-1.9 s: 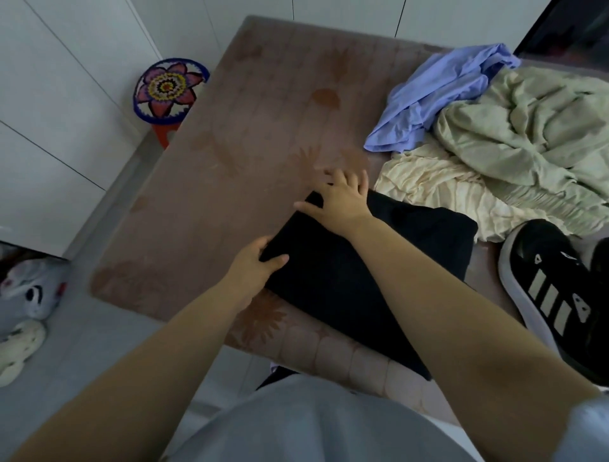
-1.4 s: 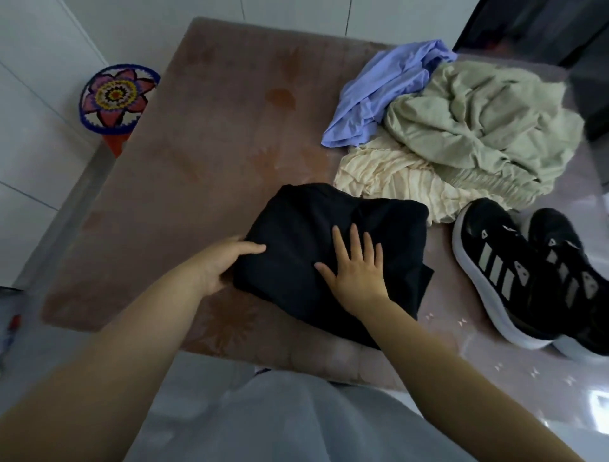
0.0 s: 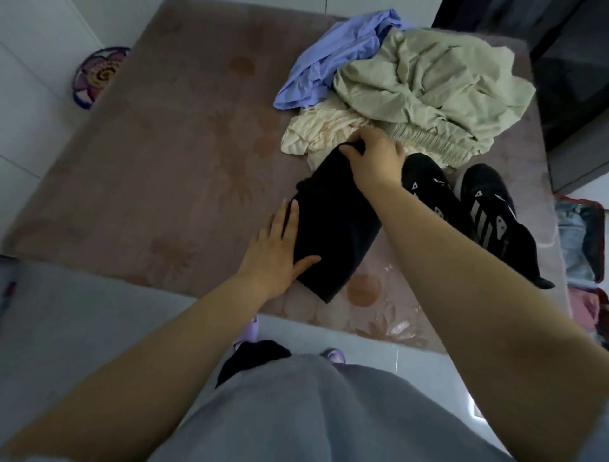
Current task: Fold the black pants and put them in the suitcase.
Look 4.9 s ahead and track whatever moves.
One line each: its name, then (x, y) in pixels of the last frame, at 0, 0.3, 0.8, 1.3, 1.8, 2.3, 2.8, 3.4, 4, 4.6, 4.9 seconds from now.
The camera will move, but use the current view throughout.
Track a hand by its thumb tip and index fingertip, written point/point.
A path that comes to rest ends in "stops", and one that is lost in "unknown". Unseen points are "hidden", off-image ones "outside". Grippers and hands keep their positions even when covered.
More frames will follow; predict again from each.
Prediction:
black pants: (338, 219) (337, 219) (332, 223) (324, 220) (334, 212) (336, 217) (571, 271) outside outside (556, 291) (541, 294)
left hand: (319, 253)/(291, 199) (308, 235)/(295, 209) (305, 205)/(295, 222) (280, 196)/(272, 215) (325, 184)/(305, 175) (348, 190)/(342, 208) (550, 258)/(545, 243) outside outside (527, 281)/(531, 269) (526, 287)/(518, 275)
right hand: (347, 141)/(351, 140) (366, 170)/(370, 166) (314, 168)/(325, 164) (337, 154)/(341, 161) (349, 225)/(364, 244) (354, 214)/(357, 219) (606, 271)/(567, 251) outside outside (529, 297)/(529, 293) (511, 302)/(518, 300)

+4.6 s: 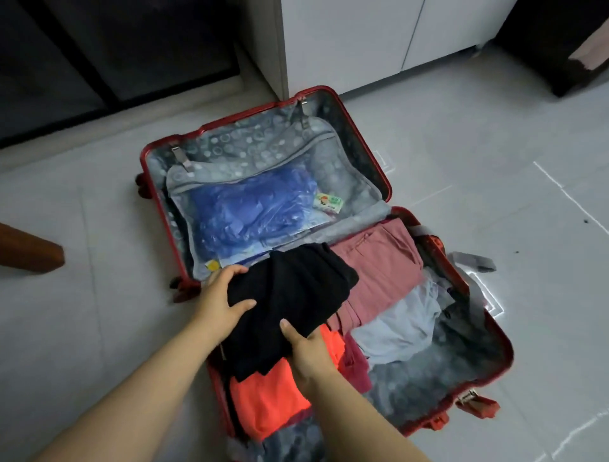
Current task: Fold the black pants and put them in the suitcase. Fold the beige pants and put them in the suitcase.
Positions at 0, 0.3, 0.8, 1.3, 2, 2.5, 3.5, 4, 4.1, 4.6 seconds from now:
black pants: (284, 303) (291, 307) (282, 305) (283, 301) (278, 310) (284, 307) (298, 294) stops
left hand: (252, 301)/(246, 270) (275, 300)/(264, 278) (288, 335)/(271, 294) (295, 316)/(272, 270) (260, 299)/(242, 280) (255, 286)/(243, 282) (250, 449)/(224, 360) unknown
right hand: (277, 326)/(284, 309) (284, 334)/(301, 315) (283, 302)/(292, 268) (288, 297)/(297, 268) (297, 275)/(302, 260) (306, 248)/(312, 255) (349, 448)/(344, 360) unknown

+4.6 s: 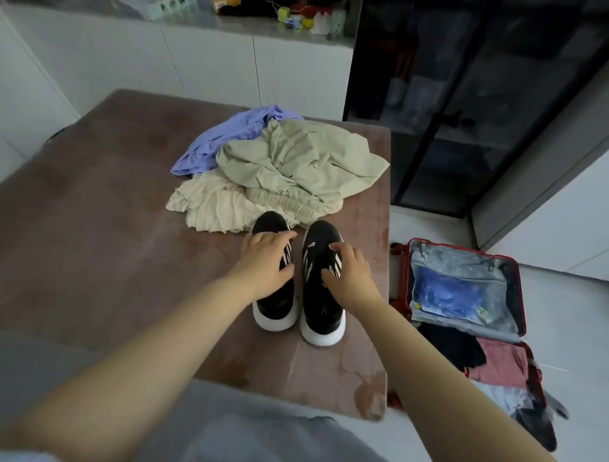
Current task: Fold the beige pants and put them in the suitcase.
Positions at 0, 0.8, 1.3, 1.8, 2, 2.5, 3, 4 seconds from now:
beige pants: (300, 164) (299, 160) (277, 143) (239, 143) (237, 144) (237, 169) (222, 182) (148, 202)
left hand: (294, 261)/(296, 227) (263, 199)/(275, 177) (232, 136)/(243, 118) (173, 132)/(186, 128) (175, 130)/(175, 137) (124, 180)/(135, 170) (68, 178)/(75, 184) outside
right hand: (325, 271)/(331, 246) (295, 205)/(292, 191) (272, 114)/(264, 105) (225, 100)/(231, 107) (213, 113)/(224, 121) (141, 208)/(140, 186) (121, 236)/(127, 200) (176, 178)/(180, 186)

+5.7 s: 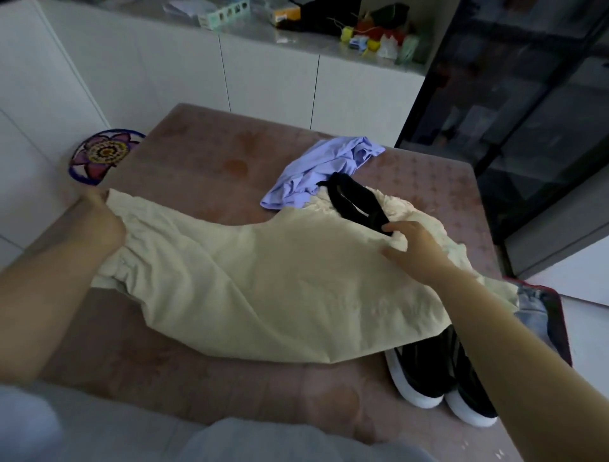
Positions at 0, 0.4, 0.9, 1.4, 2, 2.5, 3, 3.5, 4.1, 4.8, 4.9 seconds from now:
beige pants: (300, 286) (298, 287) (312, 289) (366, 295) (324, 299) (330, 298) (331, 292) (367, 290) (351, 291) (339, 274) (343, 273)
right hand: (377, 252)/(380, 231) (435, 326)/(453, 298) (483, 313)/(481, 296) (553, 325)/(532, 288) (465, 283)/(457, 257) (454, 242)/(446, 235) (488, 284)/(476, 271) outside/(584, 260) (518, 313)/(507, 319) (547, 262)/(541, 263) (535, 277)/(554, 269)

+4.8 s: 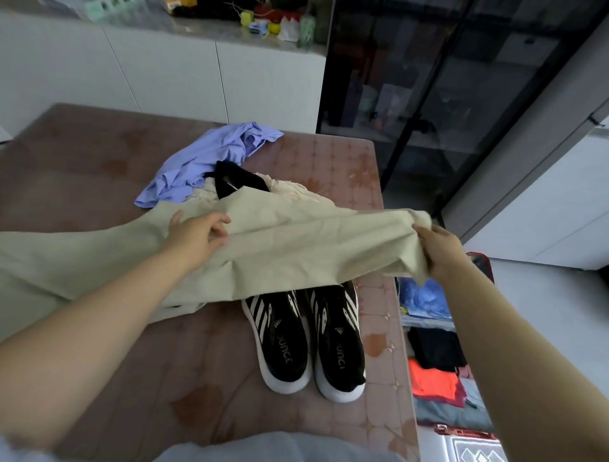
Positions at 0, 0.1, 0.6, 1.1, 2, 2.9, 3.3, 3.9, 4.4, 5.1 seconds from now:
beige pants: (205, 267) (209, 266) (185, 264) (180, 271) (184, 284) (168, 285) (152, 284) (110, 288) (25, 295) (103, 289)
left hand: (227, 232)/(228, 214) (232, 236)/(231, 220) (220, 340)/(250, 266) (233, 286)/(248, 242) (182, 327)/(204, 309) (34, 339)/(37, 296) outside outside outside outside
right hand: (409, 227)/(412, 229) (402, 244)/(424, 233) (375, 286)/(360, 260) (420, 239)/(403, 230) (400, 326)/(393, 326) (185, 326)/(167, 290) (87, 343)/(77, 310) outside/(25, 285) outside/(6, 320) (79, 275)/(90, 250)

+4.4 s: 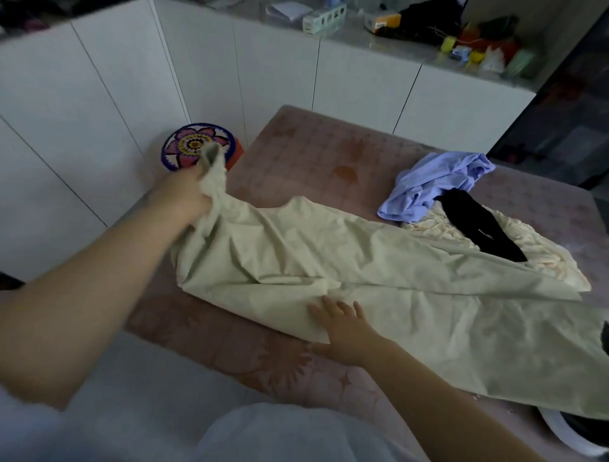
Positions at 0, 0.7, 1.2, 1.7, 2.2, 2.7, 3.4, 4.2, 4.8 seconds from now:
beige pants: (371, 291) (427, 301) (413, 302) (489, 316) (483, 325) (470, 323) (461, 326) (440, 305) (403, 322)
left hand: (208, 196)/(210, 176) (294, 264)/(281, 240) (273, 269)/(250, 263) (422, 285)/(416, 256) (459, 345)/(434, 313) (421, 343)/(390, 329) (395, 318)/(381, 316) (461, 372)/(455, 370) (341, 354)/(351, 361)
right hand: (310, 343)/(310, 299) (392, 280)/(396, 259) (372, 313)/(371, 292) (413, 284)/(399, 287) (506, 327)/(510, 313) (446, 280)/(446, 287) (445, 289)/(438, 263) (491, 319)/(465, 318) (437, 310)/(437, 283)

